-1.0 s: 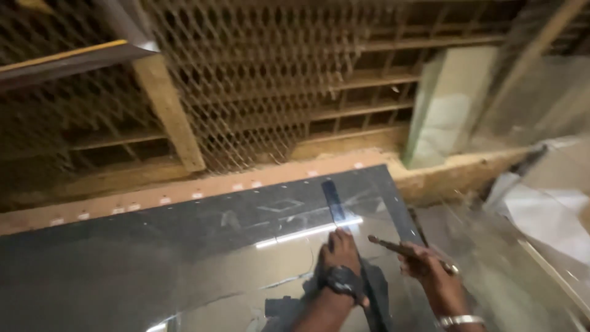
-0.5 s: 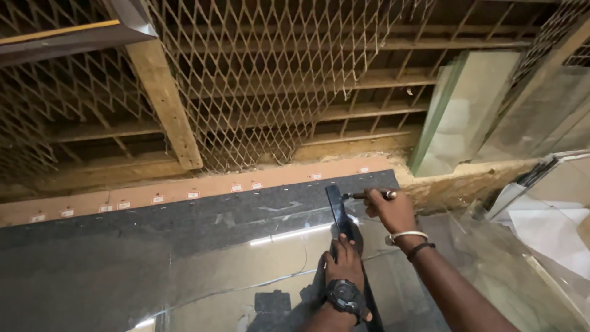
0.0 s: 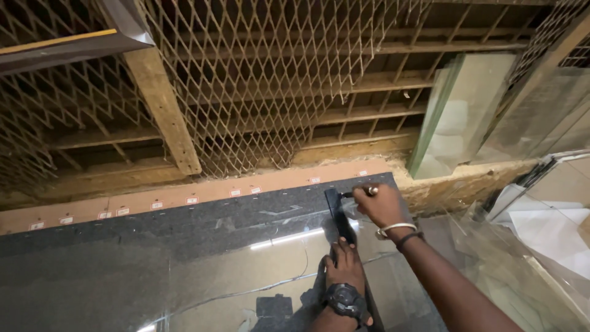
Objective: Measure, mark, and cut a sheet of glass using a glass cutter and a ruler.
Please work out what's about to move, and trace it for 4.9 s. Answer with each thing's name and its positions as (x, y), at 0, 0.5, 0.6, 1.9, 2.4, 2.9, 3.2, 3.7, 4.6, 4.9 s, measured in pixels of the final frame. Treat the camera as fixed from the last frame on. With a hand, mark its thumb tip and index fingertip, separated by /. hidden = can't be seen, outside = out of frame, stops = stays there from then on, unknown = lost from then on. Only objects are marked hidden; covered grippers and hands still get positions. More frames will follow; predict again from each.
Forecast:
glass cutter with brass handle: (360, 193) (360, 190) (360, 191) (361, 189) (361, 189) (360, 193) (356, 192) (400, 291) outside outside
left hand: (363, 321)/(349, 245) (359, 285)/(348, 243) (360, 280)/(349, 241) (360, 287)/(349, 244) (362, 318)/(349, 245) (363, 326)/(349, 246) (363, 326)/(350, 246) (370, 326)/(352, 246) outside outside
right hand: (357, 189)/(358, 199) (358, 188)/(359, 200) (358, 187)/(360, 199) (359, 186)/(359, 193) (359, 186)/(359, 193) (356, 191)/(356, 196) (351, 193)/(354, 196) (392, 291)/(393, 289) outside outside

